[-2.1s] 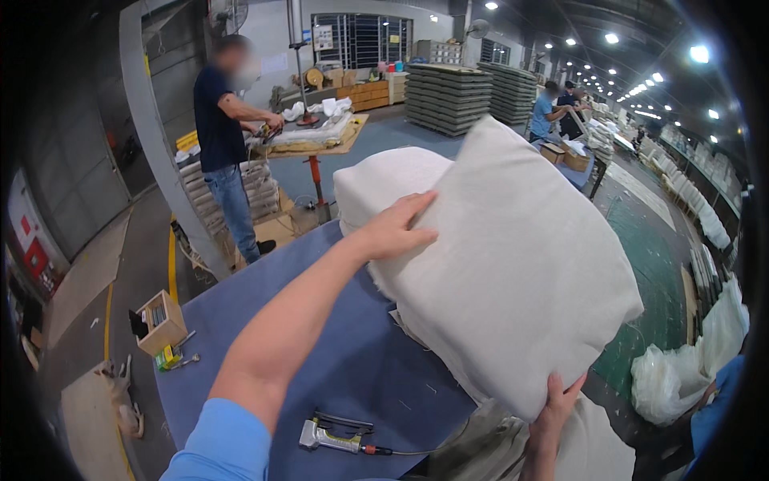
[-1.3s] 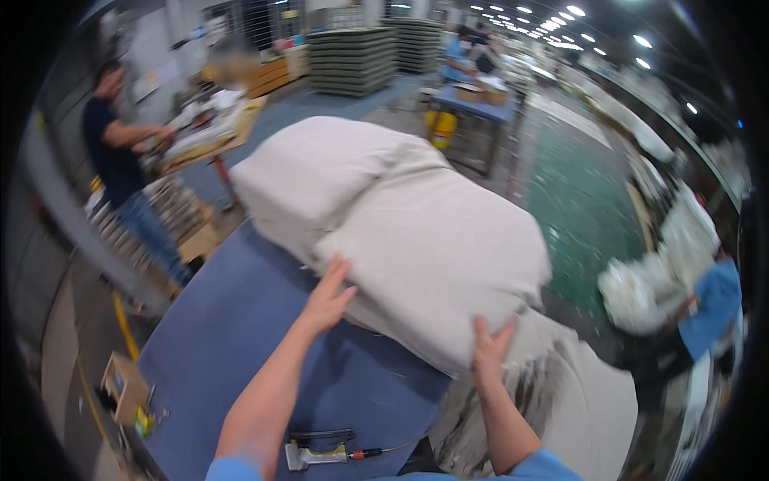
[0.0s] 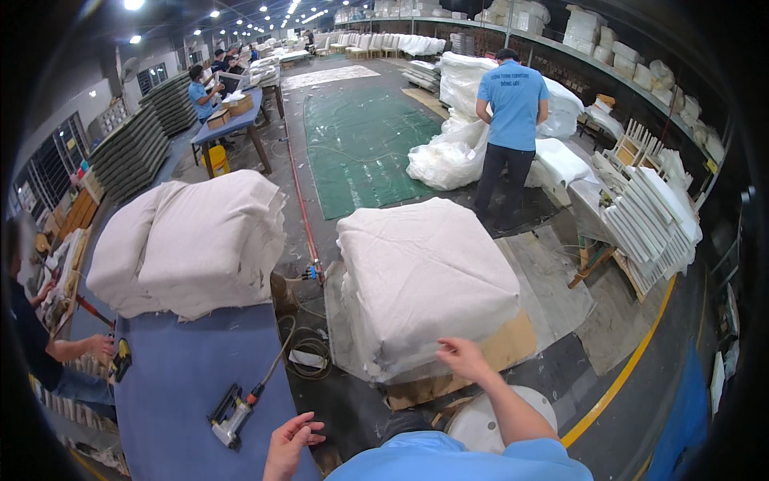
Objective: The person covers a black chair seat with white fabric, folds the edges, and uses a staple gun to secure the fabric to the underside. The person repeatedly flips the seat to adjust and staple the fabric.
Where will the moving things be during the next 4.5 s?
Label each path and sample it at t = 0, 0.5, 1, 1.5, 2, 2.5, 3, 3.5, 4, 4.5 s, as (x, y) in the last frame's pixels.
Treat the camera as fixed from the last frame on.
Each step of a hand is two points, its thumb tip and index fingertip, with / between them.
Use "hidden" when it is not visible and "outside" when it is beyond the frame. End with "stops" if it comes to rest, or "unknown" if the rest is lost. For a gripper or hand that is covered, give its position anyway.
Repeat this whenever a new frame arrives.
black chair seat with loose white fabric: (427, 271) (423, 269) (422, 269) (318, 293) outside outside outside outside outside outside
silver pneumatic staple gun: (231, 417) (231, 417) (231, 417) (231, 417) (231, 417) (231, 417) (234, 416) (221, 403) stops
left hand: (307, 428)/(312, 416) (372, 305)/(366, 307) (369, 271)/(363, 294) (262, 346)/(259, 350) outside outside outside outside outside outside
right hand: (436, 353)/(438, 341) (492, 259)/(497, 263) (489, 249)/(494, 255) (415, 254)/(424, 248) (249, 407)/(248, 401) (271, 461)/(261, 446) (253, 415)/(242, 408) (308, 436)/(318, 427) (299, 443)/(306, 433) (336, 423)/(338, 426)

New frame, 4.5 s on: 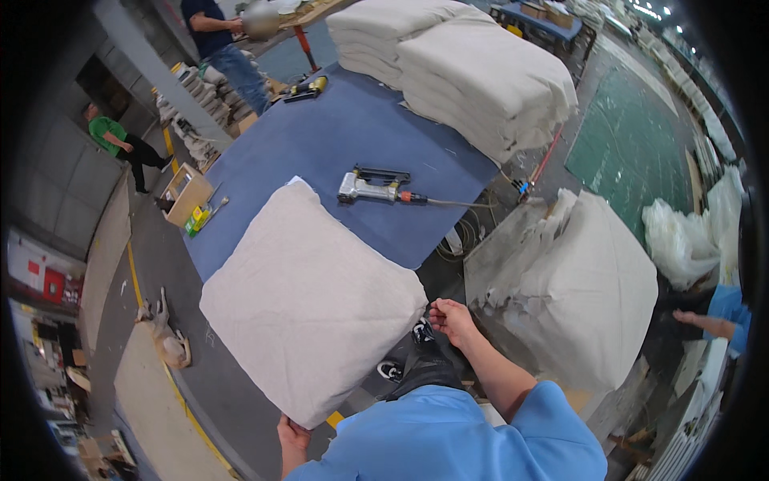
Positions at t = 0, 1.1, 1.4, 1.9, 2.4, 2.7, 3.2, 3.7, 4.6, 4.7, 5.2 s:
black chair seat with loose white fabric: (308, 303) (325, 301) (325, 297) (321, 296) (306, 299) (309, 303) (300, 313) (300, 306) (308, 311) (306, 311) (302, 307)
left hand: (280, 405)/(293, 397) (392, 339)/(405, 286) (393, 342)/(405, 287) (393, 343)/(405, 288) (395, 336)/(393, 283) (270, 368)/(263, 357) (304, 417)/(317, 407) (277, 384)/(287, 377) (256, 381)/(273, 373) (248, 381)/(265, 372) (243, 374)/(257, 367)
right hand: (435, 299)/(431, 303) (413, 320)/(408, 318) (414, 321)/(415, 326) (413, 318)/(415, 324) (427, 303)/(430, 311) (429, 294)/(433, 299) (428, 277)/(423, 281) (413, 248)/(416, 254) (403, 272)/(407, 279) (396, 272)/(403, 280) (383, 272)/(390, 281)

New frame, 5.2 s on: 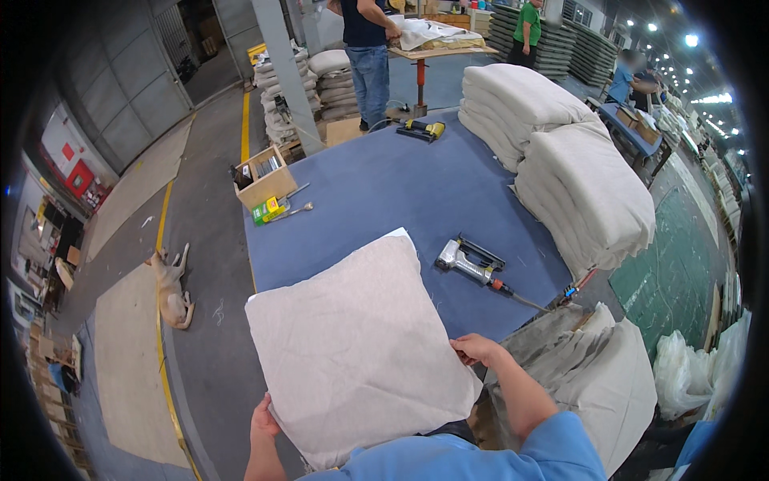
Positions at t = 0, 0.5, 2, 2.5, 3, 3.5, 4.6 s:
left hand: (267, 388)/(283, 384) (269, 384)/(282, 380) (289, 428)/(300, 422) (268, 383)/(280, 381) (274, 396)/(288, 401) (334, 400)/(295, 385) (267, 346)/(254, 358)
right hand: (447, 344)/(450, 354) (458, 318)/(456, 326) (481, 369)/(474, 367) (446, 307)/(443, 309) (455, 311)/(454, 313) (407, 388)/(415, 350) (398, 292)/(424, 295)

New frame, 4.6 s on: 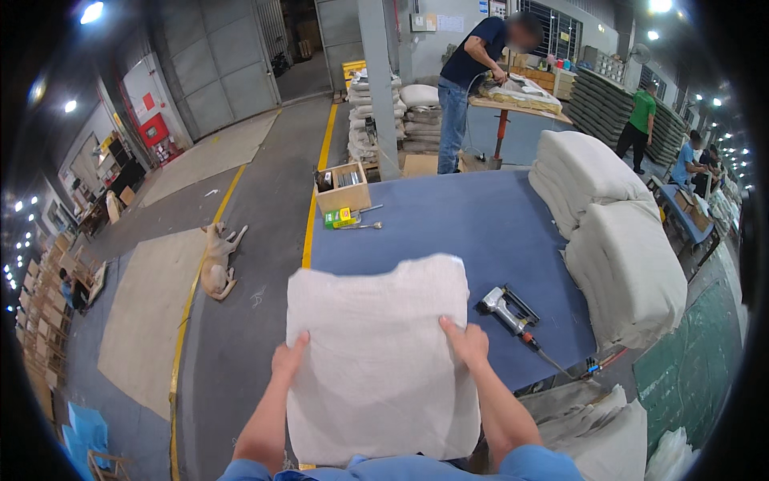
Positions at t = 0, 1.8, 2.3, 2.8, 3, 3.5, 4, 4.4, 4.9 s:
black chair seat with loose white fabric: (380, 361) (396, 346) stops
left hand: (309, 332)/(290, 340) (321, 359)/(325, 350) (430, 281)/(436, 273) (441, 268)/(450, 263) (445, 266)/(450, 260) (449, 263)/(448, 263) (451, 264)/(448, 264) (457, 264)/(455, 265) (452, 285)/(453, 280)
right hand: (443, 318)/(463, 330) (481, 324)/(482, 317) (466, 281)/(471, 279) (461, 273)/(462, 271) (465, 274)/(466, 273) (465, 269)/(465, 271) (455, 273)/(457, 268) (436, 289)/(446, 271) (475, 297)/(475, 296)

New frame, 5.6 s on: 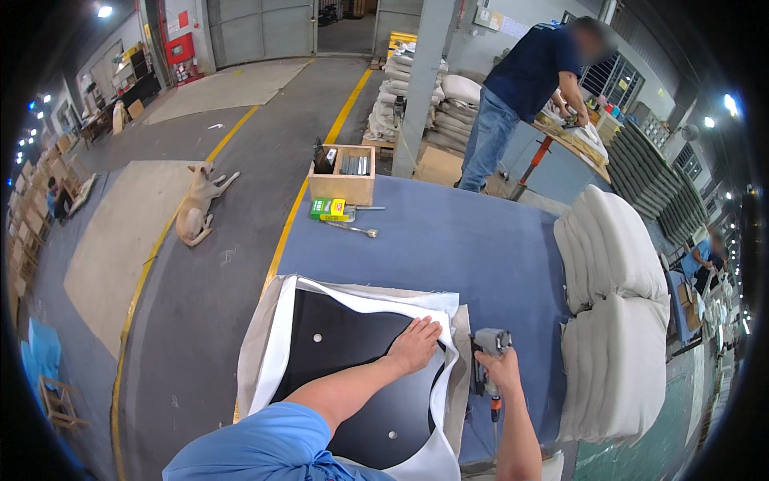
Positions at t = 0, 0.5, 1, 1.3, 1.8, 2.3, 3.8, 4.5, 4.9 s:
black chair seat with loose white fabric: (354, 382) (354, 382) (346, 384) (338, 381) (347, 382) (343, 380) (346, 380) (345, 384) (345, 386)
silver pneumatic staple gun: (489, 357) (464, 335) (458, 341) (401, 374) (386, 387) (386, 387) (390, 375) (314, 299) (311, 301)
left hand: (438, 346)/(441, 325) (436, 347)/(439, 331) (423, 351)/(430, 333) (314, 319)/(296, 304) (293, 288)/(290, 288) (286, 289)/(286, 285) (311, 318)/(309, 301) (311, 323)/(312, 310) (310, 323)/(310, 315)
right hand: (479, 354)/(482, 353) (450, 338)/(455, 331) (440, 350)/(447, 321) (408, 389)/(389, 355) (334, 307)/(338, 289) (313, 280)/(314, 278) (392, 398)/(398, 378) (309, 306)/(314, 297) (310, 311)/(317, 297)

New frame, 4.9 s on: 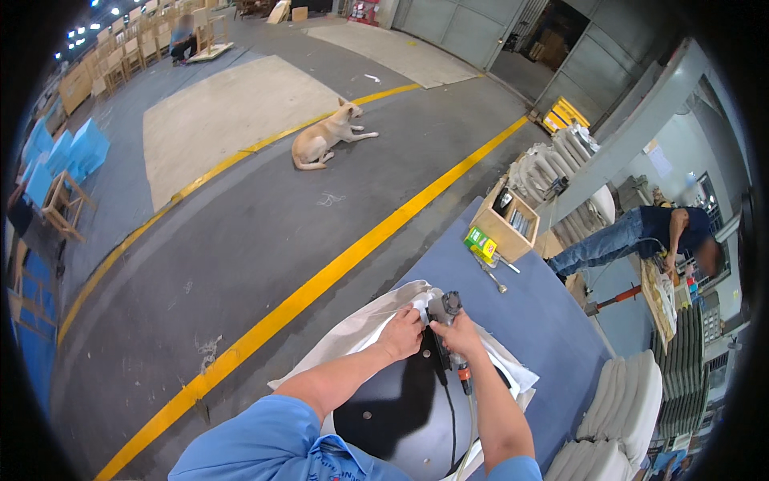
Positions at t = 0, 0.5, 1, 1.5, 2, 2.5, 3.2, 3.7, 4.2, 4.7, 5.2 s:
silver pneumatic staple gun: (446, 322) (534, 439) (501, 471) (501, 471) (501, 471) (501, 471) (501, 471) (501, 471) hidden hidden hidden
left hand: (421, 334)/(423, 327) (411, 329)/(419, 320) (382, 339)/(368, 325) (383, 332)/(374, 327) (386, 332)/(362, 311) (388, 337)/(361, 318) (380, 343)/(356, 319) (416, 299)/(422, 280) (426, 287)/(427, 288) stops
right hand: (431, 326)/(441, 317) (521, 436)/(548, 424) (472, 443)/(478, 439) (462, 425)/(471, 423) (462, 428)/(473, 426) (462, 432)/(473, 431) (459, 438)/(473, 442) (487, 426)/(516, 420) (441, 294)/(442, 275) (437, 291)/(438, 289) (434, 299)/(438, 298)

